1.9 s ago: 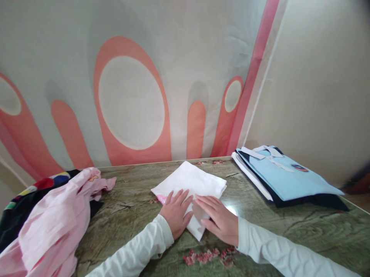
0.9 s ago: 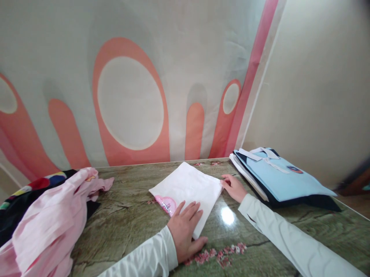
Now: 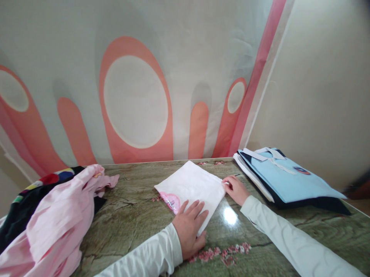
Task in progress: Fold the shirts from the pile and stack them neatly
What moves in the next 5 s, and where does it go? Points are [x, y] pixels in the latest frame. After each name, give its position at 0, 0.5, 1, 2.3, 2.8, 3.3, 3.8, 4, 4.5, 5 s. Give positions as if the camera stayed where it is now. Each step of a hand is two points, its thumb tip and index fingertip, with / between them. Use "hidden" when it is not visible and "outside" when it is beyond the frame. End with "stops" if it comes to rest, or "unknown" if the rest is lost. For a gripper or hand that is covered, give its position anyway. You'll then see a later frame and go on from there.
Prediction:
white T-shirt with pink cartoon girl print: [191, 192] [191, 192] [197, 193] [203, 196] [207, 195] [209, 194] [208, 195] [210, 196] [209, 151] [198, 198]
left hand: [207, 237]/[210, 214] [204, 224]/[205, 208] [183, 202]/[182, 189] [181, 185]/[180, 175] [193, 200]/[192, 185] [187, 186]/[179, 174] [180, 174]/[176, 172] [184, 178]/[181, 179] [177, 154]/[174, 151] [172, 180]/[168, 179]
right hand: [226, 185]/[223, 184] [212, 201]/[208, 188] [216, 192]/[209, 183] [204, 201]/[199, 188] [224, 182]/[222, 174] [225, 179]/[227, 174] [218, 173]/[217, 172] [219, 172]/[217, 172] [240, 154]/[239, 147] [214, 234]/[206, 237]

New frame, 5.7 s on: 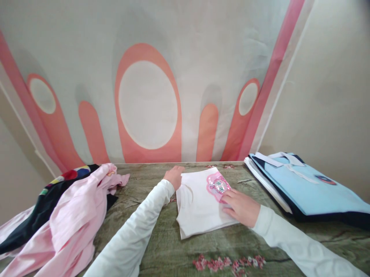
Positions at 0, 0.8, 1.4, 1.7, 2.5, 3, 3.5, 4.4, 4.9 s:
white T-shirt with pink cartoon girl print: [204, 201] [215, 207] [202, 207] [203, 208] [201, 196] [201, 189] stops
left hand: [180, 178]/[185, 171] [207, 208]/[210, 195] [199, 198]/[200, 187] [200, 197]/[196, 179] [181, 179]/[177, 171] [199, 209]/[199, 193] [200, 216]/[201, 196] [194, 226]/[198, 203] [174, 209]/[184, 202]
right hand: [223, 210]/[221, 205] [227, 191]/[227, 189] [224, 206]/[233, 211] [220, 202]/[221, 202] [210, 185]/[212, 172] [211, 179]/[213, 168] [220, 220]/[210, 201] [230, 217]/[220, 203] [235, 212]/[225, 208]

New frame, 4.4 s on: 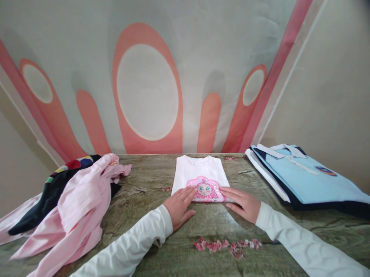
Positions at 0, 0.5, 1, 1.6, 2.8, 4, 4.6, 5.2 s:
left hand: [194, 213]/[198, 191] [176, 197]/[185, 191] [172, 197]/[183, 191] [221, 207]/[221, 189] [234, 215]/[234, 198] [200, 218]/[195, 194] [186, 212]/[181, 195] [188, 214]/[181, 201]
right hand: [229, 205]/[220, 192] [234, 200]/[225, 196] [244, 196]/[237, 195] [236, 193]/[233, 186] [235, 195]/[233, 186] [241, 203]/[234, 204] [237, 198]/[232, 199] [226, 205]/[221, 186]

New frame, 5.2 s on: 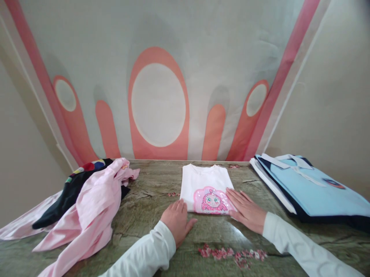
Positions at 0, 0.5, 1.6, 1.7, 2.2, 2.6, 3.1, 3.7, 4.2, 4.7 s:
white T-shirt with pink cartoon girl print: [208, 189] [208, 189] [208, 189] [208, 189] [212, 192] [215, 195] stops
left hand: [194, 219]/[187, 206] [215, 223]/[215, 202] [194, 177]/[193, 169] [192, 173]/[192, 166] [190, 173]/[189, 168] [189, 177]/[185, 174] [188, 173]/[185, 171] [189, 171]/[186, 170] [191, 177]/[188, 173] [193, 173]/[192, 172]
right hand: [230, 213]/[226, 193] [214, 193]/[208, 182] unknown

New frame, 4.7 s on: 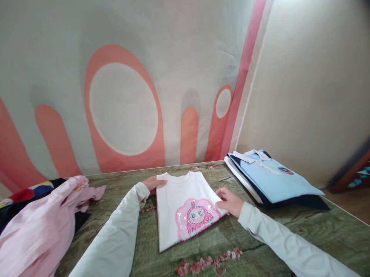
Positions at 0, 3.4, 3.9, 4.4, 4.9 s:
white T-shirt with pink cartoon girl print: [187, 206] [268, 175] stops
pink T-shirt with Snoopy print: [38, 231] [38, 231] [38, 231] [29, 264] [142, 217]
left hand: [169, 183]/[169, 182] outside [80, 222]/[83, 211] [30, 222]/[37, 216] [129, 192]/[136, 177]

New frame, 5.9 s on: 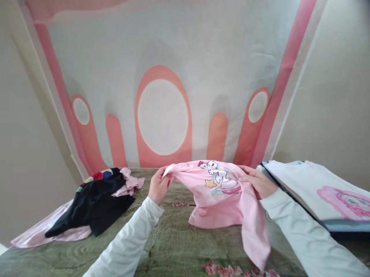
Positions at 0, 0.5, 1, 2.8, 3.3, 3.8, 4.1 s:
pink T-shirt with Snoopy print: [219, 192] [201, 199] [193, 214] [206, 208] [213, 195] [207, 206] [198, 212]
left hand: [173, 174]/[173, 168] [154, 171]/[158, 162] [165, 188]/[160, 181] [185, 157]/[187, 158] [178, 164]/[177, 157] [172, 167]/[171, 163] unknown
right hand: [239, 180]/[232, 167] [239, 201]/[227, 194] [213, 200]/[213, 196] unknown

